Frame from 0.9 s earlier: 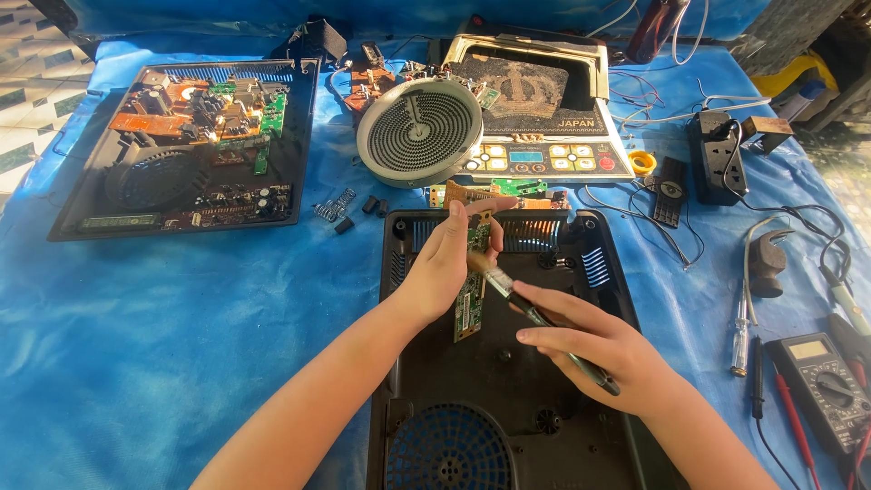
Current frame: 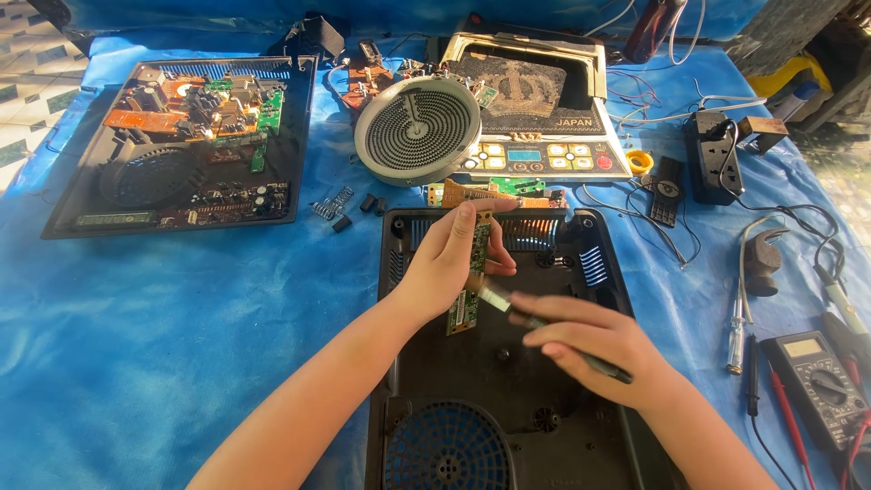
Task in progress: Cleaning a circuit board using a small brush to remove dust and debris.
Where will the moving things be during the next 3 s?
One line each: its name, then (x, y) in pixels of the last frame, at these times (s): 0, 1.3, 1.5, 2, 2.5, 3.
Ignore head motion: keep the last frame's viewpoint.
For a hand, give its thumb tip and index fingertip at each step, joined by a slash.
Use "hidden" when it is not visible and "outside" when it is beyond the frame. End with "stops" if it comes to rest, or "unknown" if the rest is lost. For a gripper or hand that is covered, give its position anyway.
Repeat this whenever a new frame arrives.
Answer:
narrow green circuit board: (471, 275) (465, 276) (460, 274) (473, 315) (465, 288) (466, 306)
small black-handled brush: (547, 328) (544, 329) (531, 347) (553, 313) (552, 315) (559, 306)
left hand: (471, 206)/(515, 204) (464, 202)/(508, 198) (454, 196)/(501, 197) (482, 219)/(535, 242) (443, 192)/(505, 212) (479, 212)/(531, 251)
right hand: (549, 348)/(524, 342) (541, 347)/(519, 347) (531, 363)/(516, 371) (551, 348)/(523, 338) (563, 344)/(530, 332) (567, 337)/(535, 320)

